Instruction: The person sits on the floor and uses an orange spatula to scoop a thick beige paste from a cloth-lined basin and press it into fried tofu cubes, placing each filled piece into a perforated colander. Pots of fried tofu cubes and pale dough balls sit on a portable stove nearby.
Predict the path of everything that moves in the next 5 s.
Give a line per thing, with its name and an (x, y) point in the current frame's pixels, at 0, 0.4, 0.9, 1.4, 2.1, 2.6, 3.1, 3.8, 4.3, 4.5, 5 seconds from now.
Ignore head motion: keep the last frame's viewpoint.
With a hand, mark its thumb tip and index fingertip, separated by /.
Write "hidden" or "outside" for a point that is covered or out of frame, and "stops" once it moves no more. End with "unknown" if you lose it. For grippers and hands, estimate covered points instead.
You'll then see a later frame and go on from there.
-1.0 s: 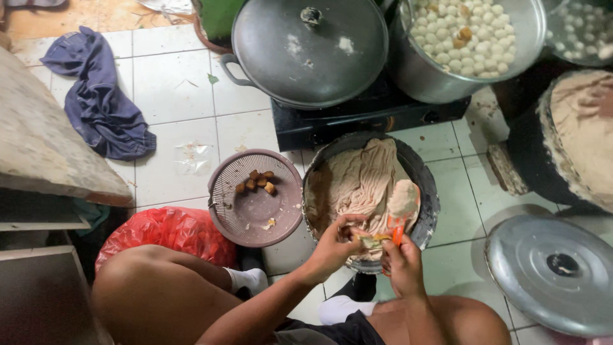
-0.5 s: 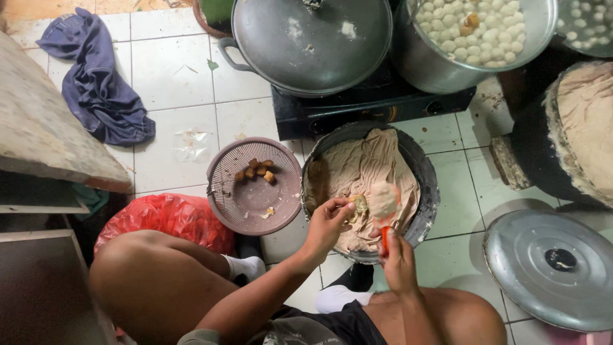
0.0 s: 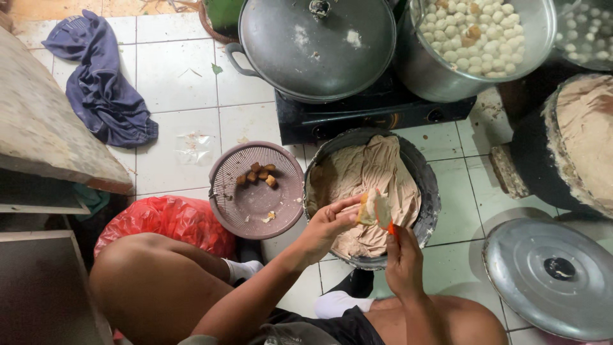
orange spatula: (388, 221) (383, 220) (374, 220) (433, 217) (362, 227) (333, 221) (356, 232) (398, 228) (394, 227) (389, 228) (374, 229)
fried tofu cube: (367, 209) (349, 199) (345, 208) (393, 146) hidden hidden hidden hidden hidden hidden hidden
fried tofu cube: (241, 179) (241, 179) (241, 179) (241, 179) (241, 179) (238, 183) (277, 202) (373, 248) (369, 238) (364, 241) (346, 213)
left hand: (356, 217)/(364, 197) (354, 207)/(353, 194) (349, 214)/(347, 199) (388, 160)/(388, 155) (246, 204)/(242, 202) (248, 199)/(245, 185) (257, 190)/(254, 185) (365, 245)/(361, 233) (360, 241)/(360, 231) (353, 238)/(354, 226) (347, 211)/(347, 213)
right hand: (392, 235)/(389, 226) (390, 240)/(395, 229) (381, 242)/(376, 234) (429, 232)/(415, 223) (365, 244)/(360, 236) (337, 229)/(332, 221) (362, 242)/(355, 240) (376, 238)/(375, 241) (374, 243)/(376, 235) (369, 245)/(371, 241) (376, 239)/(364, 241)

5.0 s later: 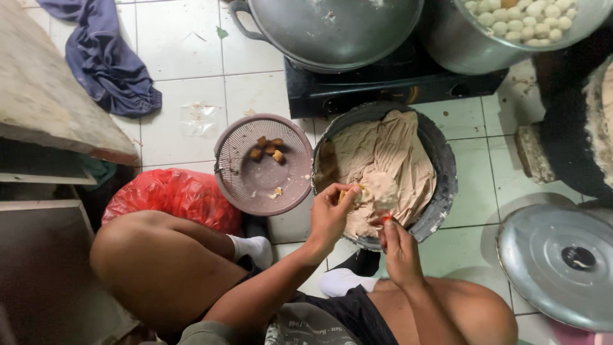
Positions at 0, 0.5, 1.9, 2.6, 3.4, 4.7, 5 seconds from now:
orange spatula: (385, 211) (393, 215) (463, 202) (455, 209) (339, 220) (453, 180) (454, 180)
fried tofu cube: (356, 195) (365, 193) (390, 180) hidden hidden hidden hidden
fried tofu cube: (279, 156) (279, 156) (279, 156) (279, 156) (279, 156) (429, 201) (429, 207)
left hand: (357, 191)/(358, 193) (372, 190)/(371, 184) (400, 180)/(389, 168) (283, 181)/(277, 165) (278, 174)/(259, 143) (419, 207)/(423, 169) (412, 206)/(421, 175)
right hand: (387, 221)/(373, 223) (400, 221)/(380, 225) (466, 221)/(446, 214) (451, 219)/(437, 216) (348, 226)/(343, 220) (419, 213)/(433, 208) (434, 209)/(432, 204)

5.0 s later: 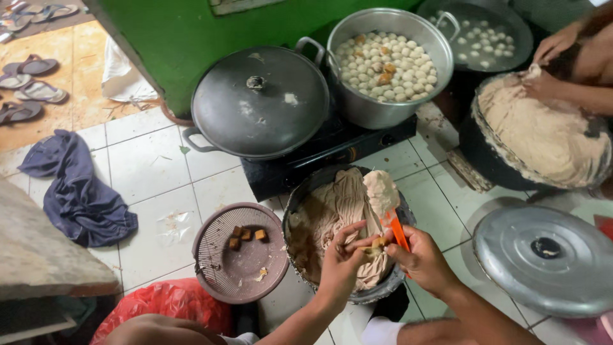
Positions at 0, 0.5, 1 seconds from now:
orange spatula: (392, 217) (405, 217) (385, 228)
fried tofu cube: (376, 246) (375, 234) (351, 219)
left hand: (366, 249)/(365, 221) (363, 232)/(369, 234) (351, 222)/(352, 207)

